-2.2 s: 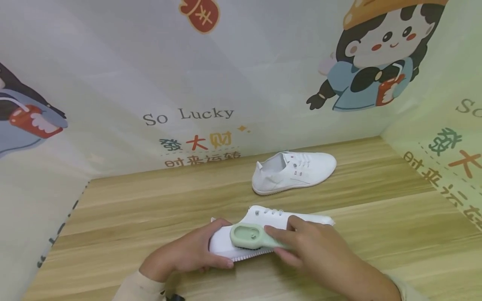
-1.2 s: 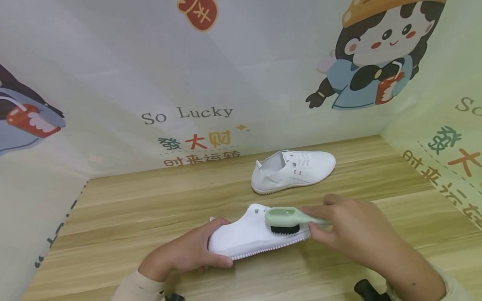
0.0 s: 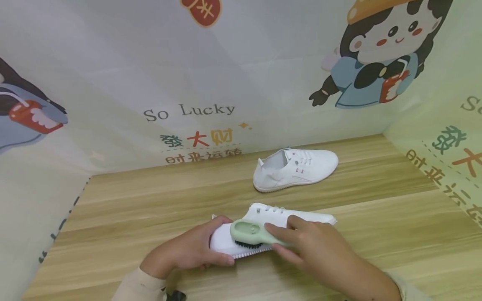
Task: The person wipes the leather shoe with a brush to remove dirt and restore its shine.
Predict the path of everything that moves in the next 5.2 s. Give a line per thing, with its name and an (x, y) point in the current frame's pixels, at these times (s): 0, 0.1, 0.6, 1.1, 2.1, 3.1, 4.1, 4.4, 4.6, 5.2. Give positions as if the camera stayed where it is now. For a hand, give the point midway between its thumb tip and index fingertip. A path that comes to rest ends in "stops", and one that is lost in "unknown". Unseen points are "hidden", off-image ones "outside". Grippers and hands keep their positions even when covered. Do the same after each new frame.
white leather shoe: (268, 220) (268, 220) (268, 218) (250, 222) (252, 232) stops
light green shoe brush: (261, 235) (257, 238) (259, 239) (283, 228) (311, 242) (312, 232) (314, 226) (306, 227) (305, 225) (315, 227)
left hand: (231, 237) (230, 237) (226, 237) (218, 231) (209, 228) (206, 232) (212, 235) stops
right hand: (261, 232) (258, 235) (262, 236) (284, 225) (310, 239) (312, 232) (304, 221) (297, 222) (298, 221) (305, 223)

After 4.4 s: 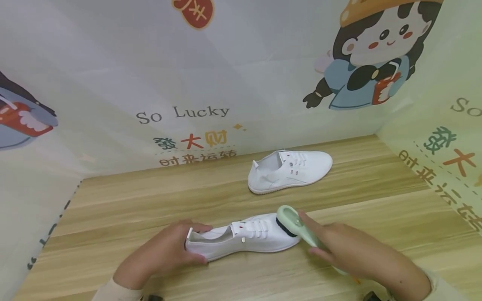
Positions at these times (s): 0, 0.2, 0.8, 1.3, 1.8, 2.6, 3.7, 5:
light green shoe brush: (300, 228) (300, 227) (309, 228) (300, 227) (310, 226) (296, 227) (309, 226) (306, 223)
right hand: (292, 224) (293, 223) (300, 224) (292, 225) (302, 222) (289, 225) (303, 222) (301, 218)

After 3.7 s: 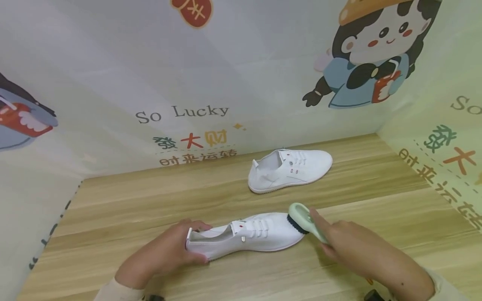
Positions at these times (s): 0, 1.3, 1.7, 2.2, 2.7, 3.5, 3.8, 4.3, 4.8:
light green shoe brush: (310, 225) (306, 222) (309, 224) (304, 231) (299, 225) (309, 223) (313, 224) (304, 230) (302, 225)
right hand: (303, 221) (301, 217) (304, 221) (298, 229) (294, 223) (303, 218) (305, 222) (298, 230) (296, 224)

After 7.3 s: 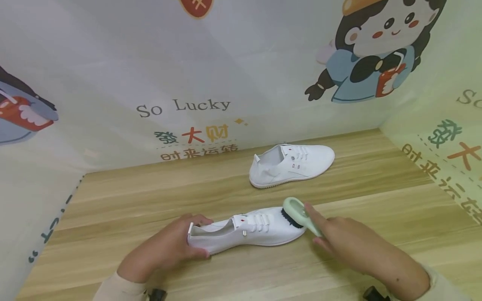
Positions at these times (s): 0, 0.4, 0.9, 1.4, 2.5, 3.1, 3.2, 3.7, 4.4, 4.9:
white leather shoe: (248, 229) (248, 228) (248, 228) (248, 229) (248, 229) (248, 229) (248, 229) (250, 227) (251, 220) (253, 223)
light green shoe brush: (304, 218) (309, 219) (304, 223) (306, 219) (309, 220) (302, 224) (303, 222) (306, 216) (305, 208) (304, 210)
left hand: (208, 233) (208, 232) (208, 232) (208, 233) (208, 232) (207, 233) (208, 232) (208, 226) (206, 218) (201, 217)
right hand: (298, 218) (302, 217) (297, 221) (300, 217) (302, 218) (296, 223) (296, 220) (299, 216) (297, 207) (297, 210)

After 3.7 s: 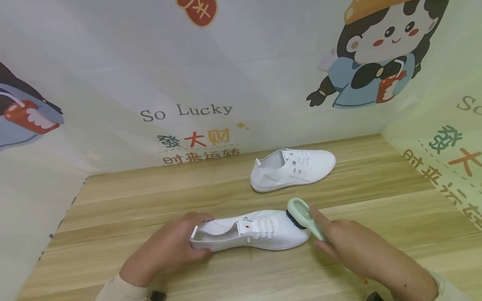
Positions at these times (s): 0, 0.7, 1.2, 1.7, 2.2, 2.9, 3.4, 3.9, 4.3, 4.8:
white leather shoe: (251, 231) (253, 224) (254, 226) (255, 232) (255, 235) (253, 240) (249, 243) (243, 244) (242, 259) (244, 261)
light green shoe brush: (307, 220) (306, 212) (305, 214) (304, 217) (305, 221) (295, 230) (286, 236) (276, 235) (253, 242) (234, 245)
left hand: (209, 229) (208, 221) (203, 220) (206, 213) (207, 213) (206, 216) (207, 220) stops
right hand: (300, 220) (298, 211) (298, 214) (298, 216) (300, 217) (290, 225) (282, 232) (272, 231) (251, 235) (235, 238)

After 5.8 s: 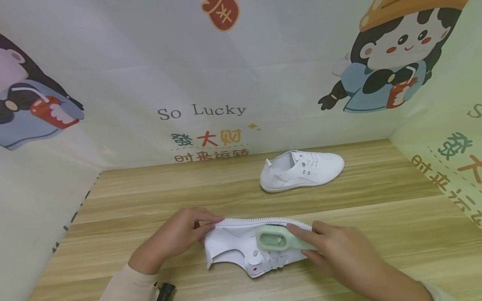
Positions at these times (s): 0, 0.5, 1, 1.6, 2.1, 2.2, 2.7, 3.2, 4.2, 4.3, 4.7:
white leather shoe: (252, 246) (249, 247) (253, 259) (253, 258) (254, 257) (254, 257) (254, 246) (257, 245) (249, 245) (248, 247) (252, 258)
light green shoe brush: (287, 239) (283, 239) (263, 241) (241, 238) (260, 240) (265, 240) (289, 240) (300, 242) (282, 237) (279, 238) (262, 240)
right hand: (285, 235) (281, 234) (261, 235) (241, 231) (259, 233) (263, 233) (287, 235) (297, 237) (279, 233) (276, 233) (260, 234)

